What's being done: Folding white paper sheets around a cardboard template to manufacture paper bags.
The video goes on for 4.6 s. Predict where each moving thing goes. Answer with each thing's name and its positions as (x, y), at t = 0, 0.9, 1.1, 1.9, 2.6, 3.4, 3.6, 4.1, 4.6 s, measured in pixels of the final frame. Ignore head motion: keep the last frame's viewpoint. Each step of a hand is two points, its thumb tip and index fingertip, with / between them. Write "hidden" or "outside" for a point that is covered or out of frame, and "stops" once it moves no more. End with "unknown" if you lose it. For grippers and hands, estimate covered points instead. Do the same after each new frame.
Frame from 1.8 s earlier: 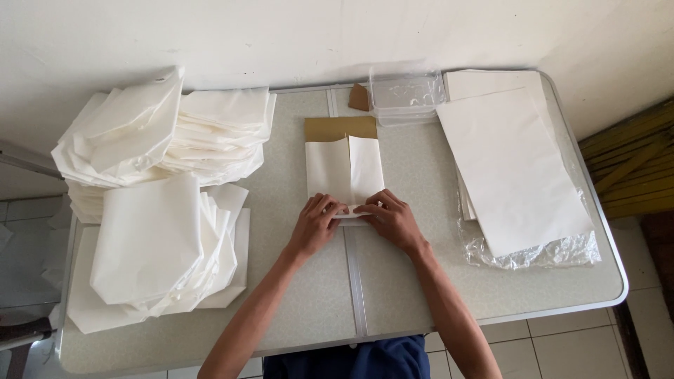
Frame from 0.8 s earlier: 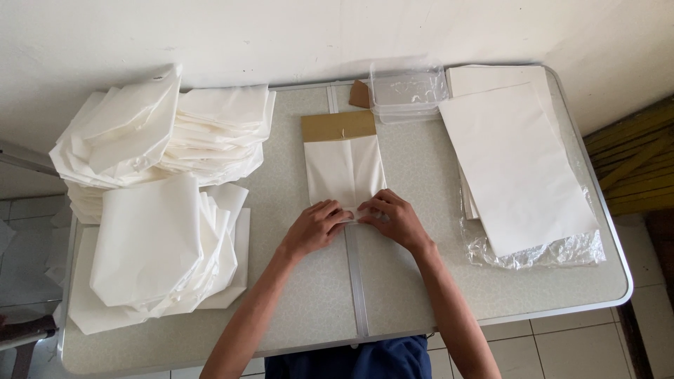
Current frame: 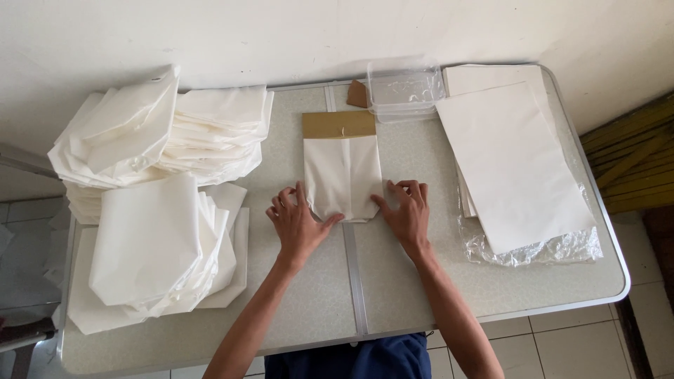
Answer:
gold-brown cardboard template: (339, 127) (331, 132) (330, 132) (347, 100) (350, 100) (302, 138) (294, 174) (292, 173) (306, 180)
folded white paper bag: (342, 179) (340, 182) (336, 184) (347, 165) (352, 167) (344, 173) (353, 184) (358, 177) (364, 182)
left hand: (342, 220)/(299, 184) (342, 214)/(324, 192) (321, 198)/(327, 210) (315, 197)/(320, 198) (341, 212)/(328, 195) (342, 216)/(330, 196) (283, 207)/(283, 198) (283, 189)/(274, 197) (292, 197)/(283, 202)
right hand: (374, 196)/(389, 183) (373, 197)/(380, 182) (365, 207)/(369, 190) (371, 209)/(380, 173) (367, 209)/(386, 166) (376, 187)/(378, 170) (404, 180)/(408, 164) (410, 178)/(394, 191) (413, 177)/(404, 194)

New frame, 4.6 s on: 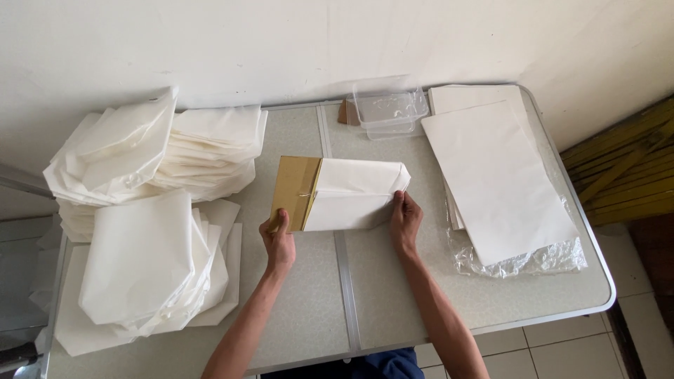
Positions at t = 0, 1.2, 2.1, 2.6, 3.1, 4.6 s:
gold-brown cardboard template: (298, 194) (364, 242) (368, 251) (368, 242) (367, 238) (302, 193)
folded white paper bag: (355, 195) (412, 156) (283, 126) (302, 129) stops
white paper sheet: (499, 181) (499, 181) (499, 181) (499, 181) (499, 181) (418, 175)
left hand: (285, 211)/(275, 216) (336, 229)/(326, 201) (348, 258)/(347, 224) (342, 233)/(331, 204) (361, 247)/(329, 213) (314, 220)/(285, 197)
right hand: (402, 189)/(394, 207) (456, 192)/(434, 201) (281, 168)/(282, 152) (305, 172)/(298, 147) (443, 173)/(458, 157) (372, 198)/(362, 191)

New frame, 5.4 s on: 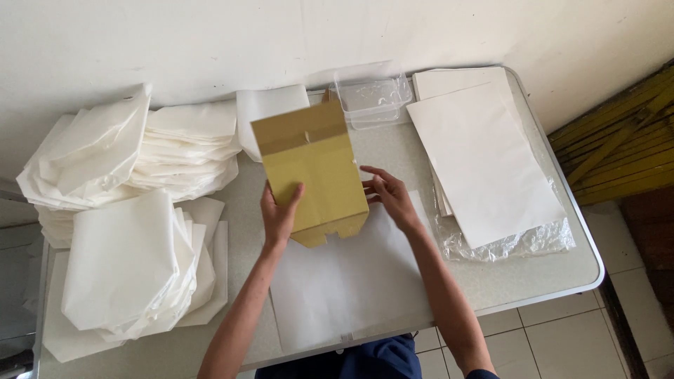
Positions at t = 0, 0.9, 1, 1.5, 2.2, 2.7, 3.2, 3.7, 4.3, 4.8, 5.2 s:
gold-brown cardboard template: (312, 174) (347, 184) (344, 185) (343, 195) (355, 197) (345, 205) (352, 217) (361, 208) (349, 214) stops
folded white paper bag: (268, 108) (268, 108) (268, 108) (268, 108) (268, 108) (268, 108) (268, 108) (291, 136) (285, 130) stops
white paper sheet: (350, 274) (334, 255) (336, 253) (339, 246) (334, 246) (337, 247) stops
left hand: (306, 183)/(293, 182) (309, 213)/(310, 188) (302, 208)/(308, 187) (307, 208)/(303, 187) (305, 188)/(299, 169) (308, 210)/(306, 187) (324, 223)/(310, 199) (300, 180)/(308, 158) (316, 209)/(306, 190) (318, 215)/(299, 199) (321, 215)/(301, 202)
right hand: (374, 177)/(362, 166) (376, 186)/(379, 165) (373, 191)/(378, 165) (380, 197)/(381, 174) (388, 201)/(391, 176) (381, 205)/(382, 182) (383, 189)/(389, 196) (395, 181)/(396, 189) (377, 190)/(380, 189) (372, 193)/(381, 178) (369, 193)/(379, 183)

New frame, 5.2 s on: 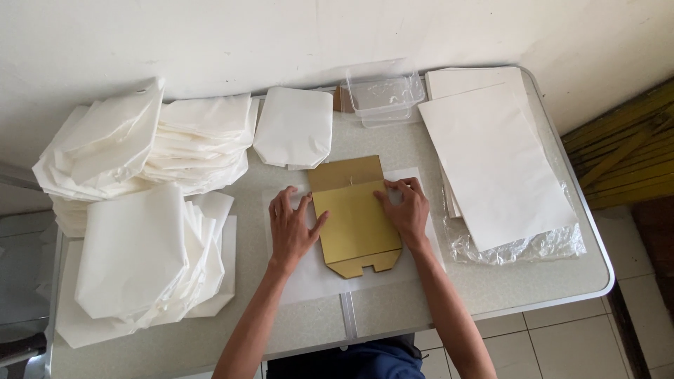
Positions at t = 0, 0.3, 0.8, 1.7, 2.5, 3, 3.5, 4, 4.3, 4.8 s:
gold-brown cardboard template: (353, 216) (341, 219) (337, 213) (355, 221) (354, 222) (360, 220) (344, 223) stops
left hand: (329, 212)/(309, 199) (325, 212)/(310, 196) (325, 210)/(309, 189) (323, 211)/(311, 194) (322, 210)/(312, 196) (322, 208)/(312, 195) (369, 249)/(367, 211) stops
right hand: (378, 192)/(387, 182) (376, 192)/(387, 182) (375, 196)/(386, 182) (374, 196)/(386, 180) (379, 193)/(387, 180) (380, 193)/(388, 179) (385, 191)/(393, 177) (386, 189)/(392, 177) (389, 188)/(392, 177) (403, 194)/(411, 191)

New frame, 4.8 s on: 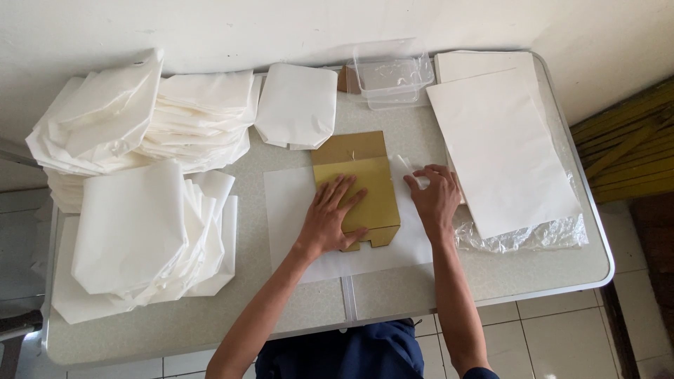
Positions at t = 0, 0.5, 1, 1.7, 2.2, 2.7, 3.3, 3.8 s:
white paper sheet: (350, 225) (356, 221) (357, 218) (341, 222) (357, 223) (360, 224) (361, 223) (366, 220)
left hand: (367, 233)/(367, 191) (366, 232)/(365, 191) (365, 230)/(363, 189) (365, 231)/(365, 189) (348, 205)/(357, 178) (357, 200)/(357, 178) (351, 178)/(363, 162) (366, 168)/(384, 155)
right hand: (407, 176)/(415, 174) (414, 184)/(443, 148) (423, 177)/(438, 152) (362, 187)/(371, 157) (361, 186)/(360, 168) (360, 191)/(362, 171) (358, 189)/(363, 165) (374, 174)/(418, 139)

